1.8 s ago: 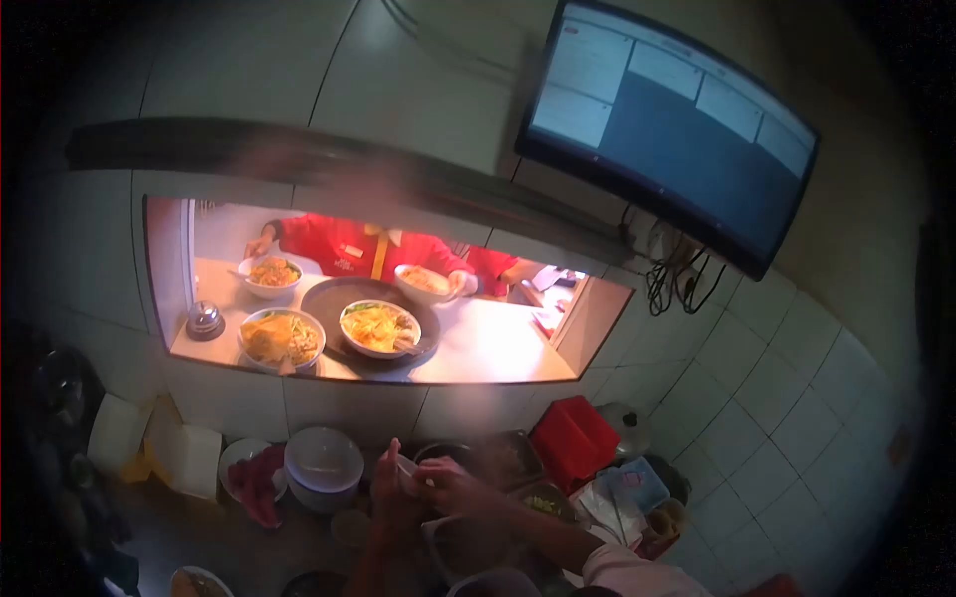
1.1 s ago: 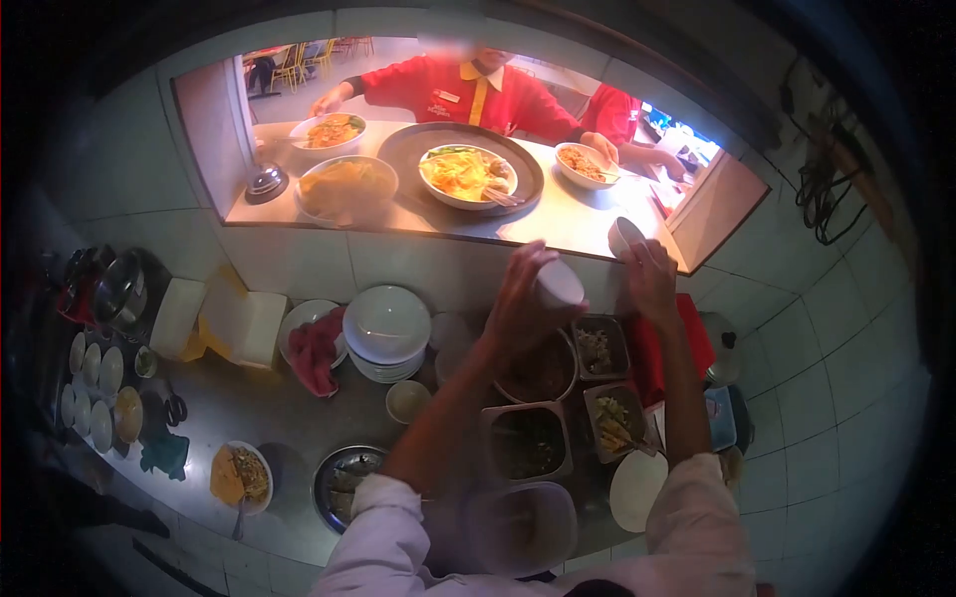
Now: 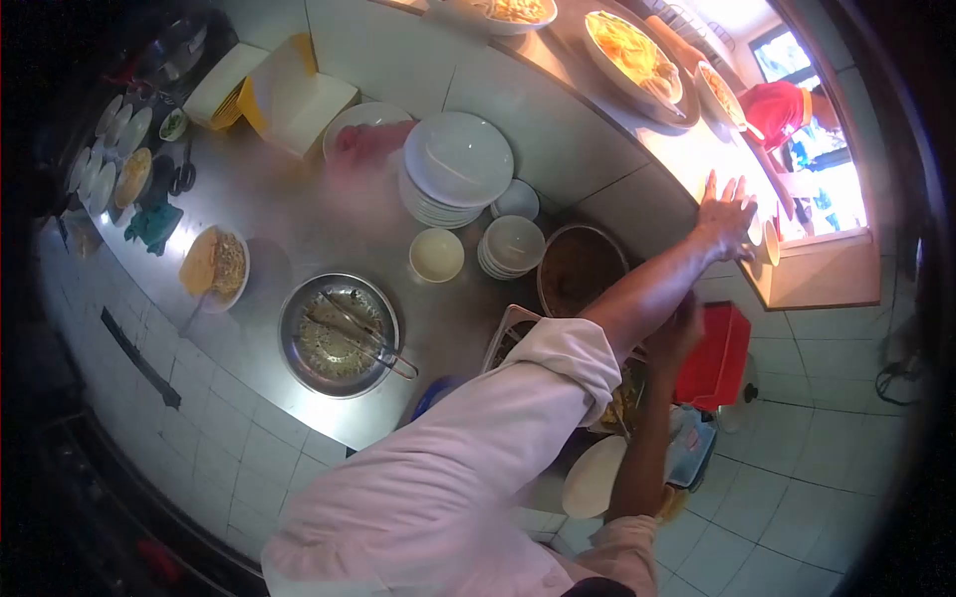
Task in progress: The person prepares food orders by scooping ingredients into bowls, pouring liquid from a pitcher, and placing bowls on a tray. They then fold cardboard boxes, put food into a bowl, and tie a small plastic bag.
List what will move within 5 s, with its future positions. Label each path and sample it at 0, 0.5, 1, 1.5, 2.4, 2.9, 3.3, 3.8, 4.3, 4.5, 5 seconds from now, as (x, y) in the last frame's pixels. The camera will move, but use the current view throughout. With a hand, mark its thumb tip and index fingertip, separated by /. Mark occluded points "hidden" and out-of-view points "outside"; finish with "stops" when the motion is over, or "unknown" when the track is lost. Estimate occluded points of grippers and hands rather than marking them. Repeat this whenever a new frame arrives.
white soup bowl: (736, 202) (727, 192) (718, 181) stops
white soup bowl: (517, 200) (517, 200) (517, 200) (561, 224) (612, 225) (754, 223) (758, 223) (756, 222) (754, 251) (675, 263) (537, 205)
small cream bowl: hidden hidden hidden hidden (550, 226) (547, 201) (515, 210) (526, 209) (530, 212) (525, 211) hidden
left hand: (749, 256)/(752, 193) (505, 239)/(507, 230) (529, 238)/(525, 199) (573, 264)/(561, 186) (558, 263)/(562, 189) (567, 224)/(540, 170) (537, 221)/(527, 205) (541, 232)/(534, 221) (536, 232)/(537, 221) (534, 222)/(533, 213) (518, 228)/(511, 206)
right hand: (667, 291)/(677, 278) (543, 189)/(559, 173) (570, 202)/(575, 191) (588, 219)/(592, 219) (644, 220)/(645, 227) (736, 197)/(728, 210) (745, 197)/(729, 212) (750, 217)/(748, 228) (743, 266)/(747, 266) (690, 282)/(691, 279) (549, 214)/(559, 209)

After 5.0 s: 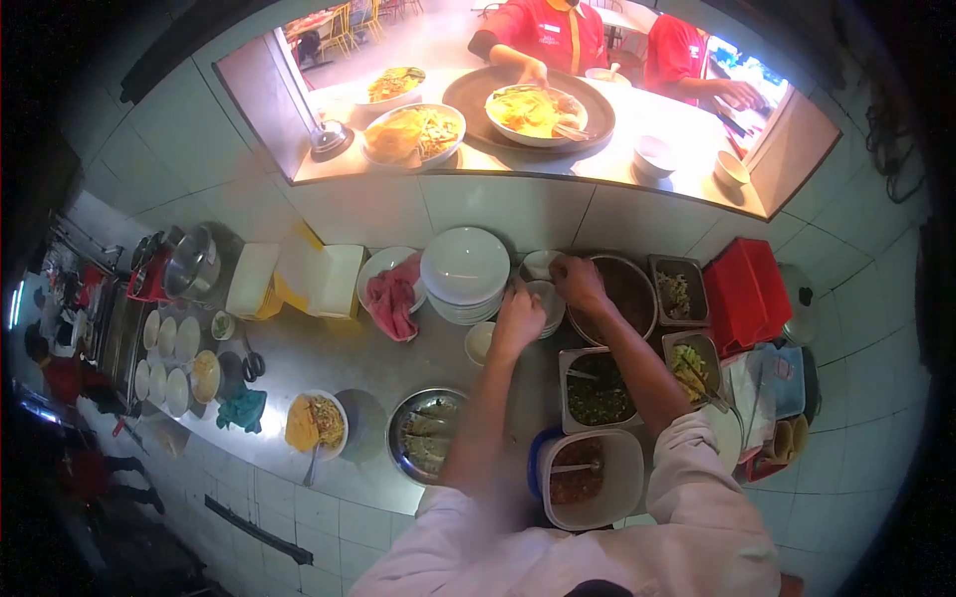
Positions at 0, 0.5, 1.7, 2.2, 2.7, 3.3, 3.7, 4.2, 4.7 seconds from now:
orange plastic pitcher: (795, 431) (795, 431) (822, 413) (810, 403) (799, 395) (789, 388) (842, 387) (845, 321) (777, 203)
left hand: (534, 292)/(521, 279) (557, 331)/(597, 320) (743, 500)/(740, 499) outside (657, 587)/(663, 589) (647, 567)/(652, 572) (574, 550)/(571, 550) (417, 518)/(418, 512) (377, 504)/(369, 503)
right hand: (551, 269)/(557, 259) (603, 367)/(602, 337) (827, 416)/(821, 420) (790, 394)/(792, 391) (788, 394)/(789, 392) (796, 405)/(796, 403) (852, 401)/(848, 399) (871, 347)/(866, 338) (811, 225)/(807, 219)

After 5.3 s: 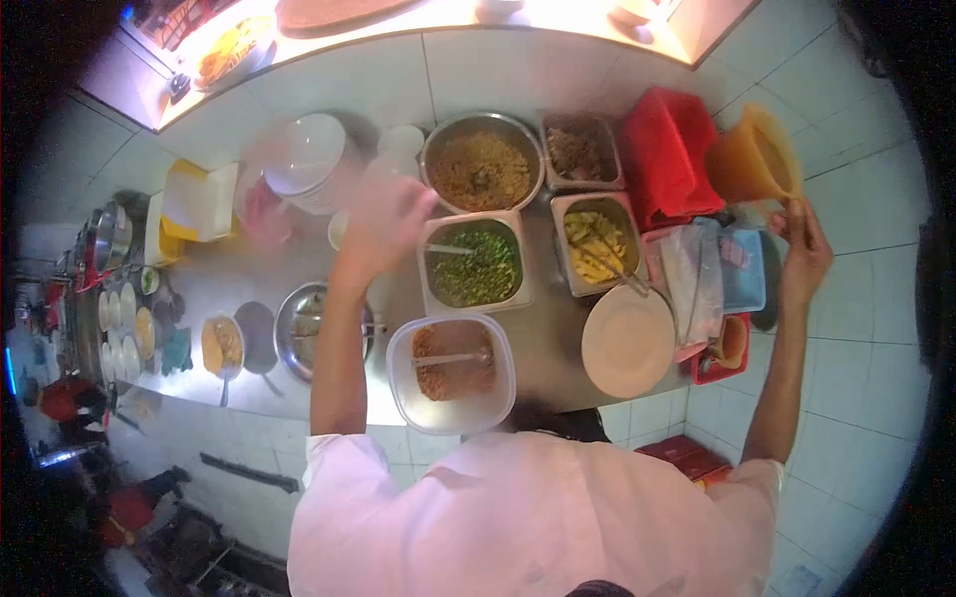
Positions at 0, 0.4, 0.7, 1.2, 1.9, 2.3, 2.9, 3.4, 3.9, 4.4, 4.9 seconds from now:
orange plastic pitcher: (751, 158) (748, 228) (736, 236) (733, 242) (731, 250) (724, 252) (739, 258) (734, 254) (735, 248) (735, 191) (700, 38)
small metal ladle: (451, 251) (464, 254) (460, 267) (481, 78) outside outside outside outside outside (557, 70) (462, 189)
left hand: (427, 195)/(420, 189) (443, 255)/(433, 251) (445, 263)/(436, 261) (427, 90)/(423, 116) outside outside outside outside outside (514, 65)/(493, 81) (443, 197)/(435, 203)
right hand: (795, 200)/(791, 186) (784, 276)/(784, 261) (769, 282)/(771, 265) (766, 290)/(766, 274) (760, 293)/(756, 279) (749, 301)/(754, 282) (765, 304)/(762, 289) (760, 300)/(758, 284) (762, 294)/(760, 278) (772, 235)/(767, 220) (741, 49)/(732, 46)

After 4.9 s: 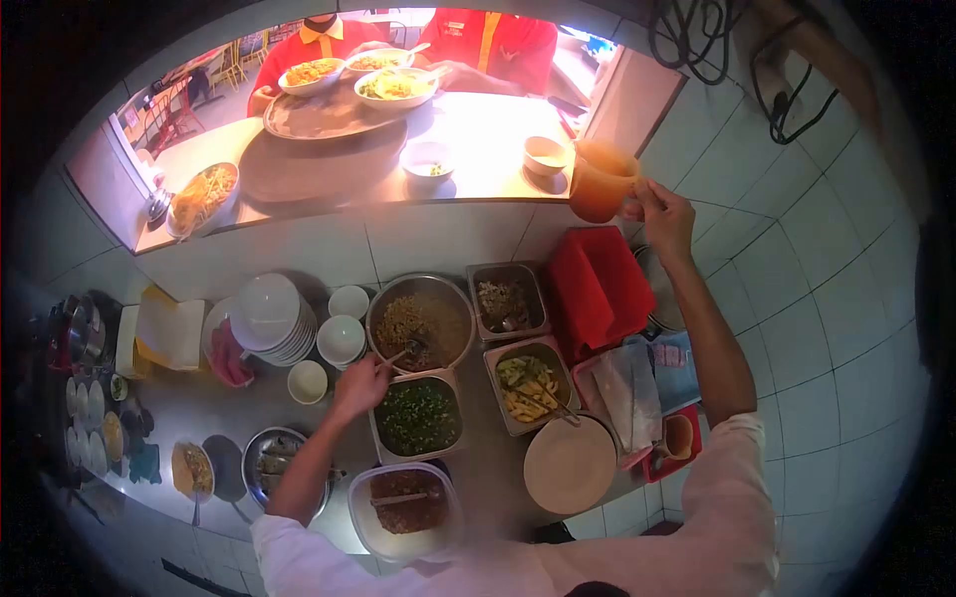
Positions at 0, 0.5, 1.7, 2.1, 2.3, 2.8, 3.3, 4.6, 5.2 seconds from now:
orange plastic pitcher: (603, 181) (602, 168) (597, 175) (598, 175) (598, 175) (599, 176) (589, 170) (482, 185) (479, 180)
left hand: (387, 359)/(380, 364) (366, 360)/(354, 365) (287, 456)/(297, 471) (331, 469)/(338, 461) (333, 470)/(340, 459) (338, 468)/(342, 459) (333, 464)/(337, 458) (307, 368)/(311, 364) (349, 300)/(341, 289)
right hand: (642, 181)/(635, 179) (637, 156)/(630, 157) (629, 154)/(624, 163) (626, 152)/(626, 162) (626, 151)/(625, 164) (626, 150)/(624, 160) (621, 149)/(617, 160) (507, 142)/(517, 156) (503, 137)/(512, 159)

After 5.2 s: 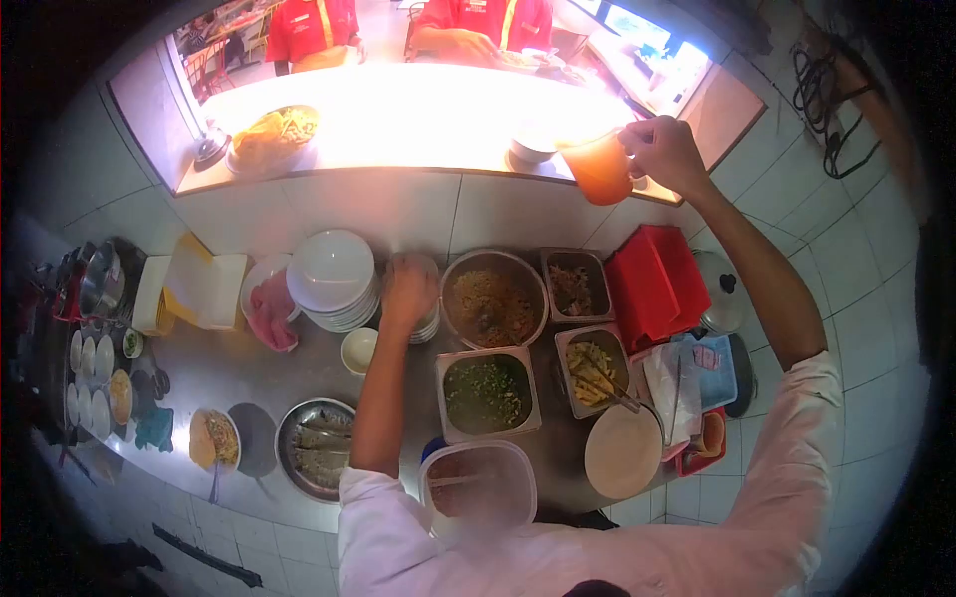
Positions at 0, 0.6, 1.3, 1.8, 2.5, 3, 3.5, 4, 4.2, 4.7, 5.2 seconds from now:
white soup bowl: (417, 267) (419, 262) (422, 254) (457, 147) (456, 136) stops
orange plastic pitcher: (597, 164) (596, 158) (593, 164) (644, 190) (686, 270) (636, 313) (627, 346) (625, 367) (628, 372) (627, 380) (624, 387)
small metal ladle: (476, 330) (476, 330) (476, 330) (476, 330) (476, 330) (476, 330) (476, 330) (484, 325) (481, 325) (498, 379) (469, 397)
left hand: (427, 267)/(417, 255) (433, 270)/(420, 262) (444, 275)/(421, 261) (484, 165)/(440, 108) (421, 186)/(402, 163) (466, 381)/(449, 371) (431, 417)/(424, 415) (467, 335)/(461, 325) (458, 344)/(457, 330) (458, 392)/(468, 381) (451, 385)/(451, 383)
right hand: (627, 129)/(629, 150) (626, 128)/(635, 149) (626, 139)/(626, 150) (693, 202)/(686, 201) (732, 295)/(724, 286) (692, 337)/(687, 322) (677, 370)/(672, 356) (671, 391)/(668, 378) (671, 398)/(668, 387) (668, 407)/(665, 393) (667, 411)/(665, 397)

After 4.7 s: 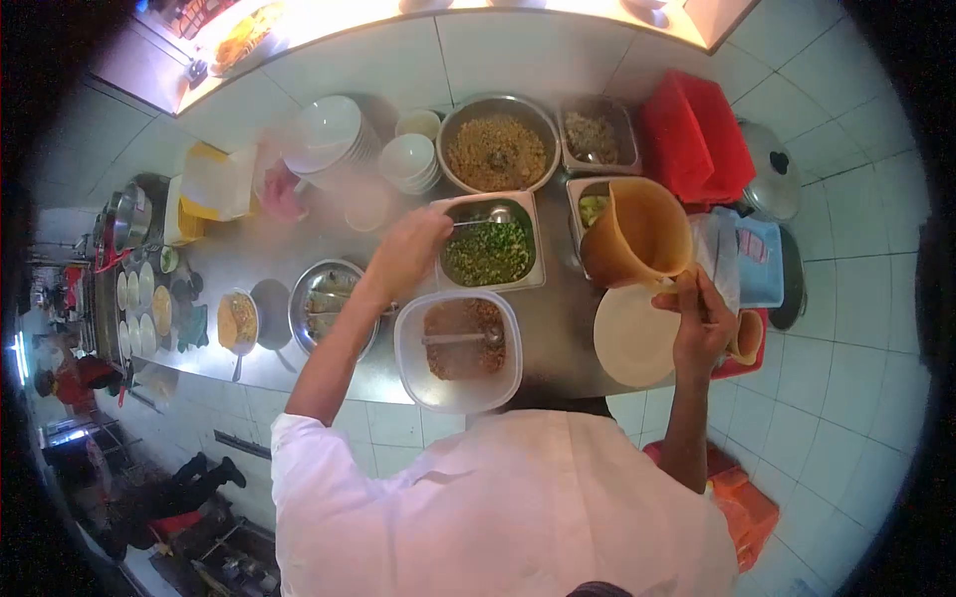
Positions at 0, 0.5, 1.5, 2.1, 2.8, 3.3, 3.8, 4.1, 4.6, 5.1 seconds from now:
orange plastic pitcher: (636, 234) (632, 242) (636, 238) (635, 240) (650, 245) (609, 233) (575, 208) (559, 195) (566, 193) (572, 206)
small metal ladle: (482, 221) (461, 245) outside outside (447, 193) hidden hidden hidden hidden hidden
left hand: (439, 236)/(445, 222) (440, 232)/(443, 231) outside outside (412, 182)/(420, 185) (421, 237)/(428, 237) (437, 238)/(436, 225) (436, 242)/(430, 227) (437, 233)/(433, 229) (417, 204)/(415, 211)
right hand: (685, 277)/(685, 262) (681, 282)/(683, 266) (688, 275)/(679, 266) (682, 278)/(676, 265) (702, 280)/(690, 273) (652, 284)/(648, 274) (606, 257)/(607, 244) (591, 235)/(591, 228) (597, 235)/(596, 228) (601, 251)/(601, 250)

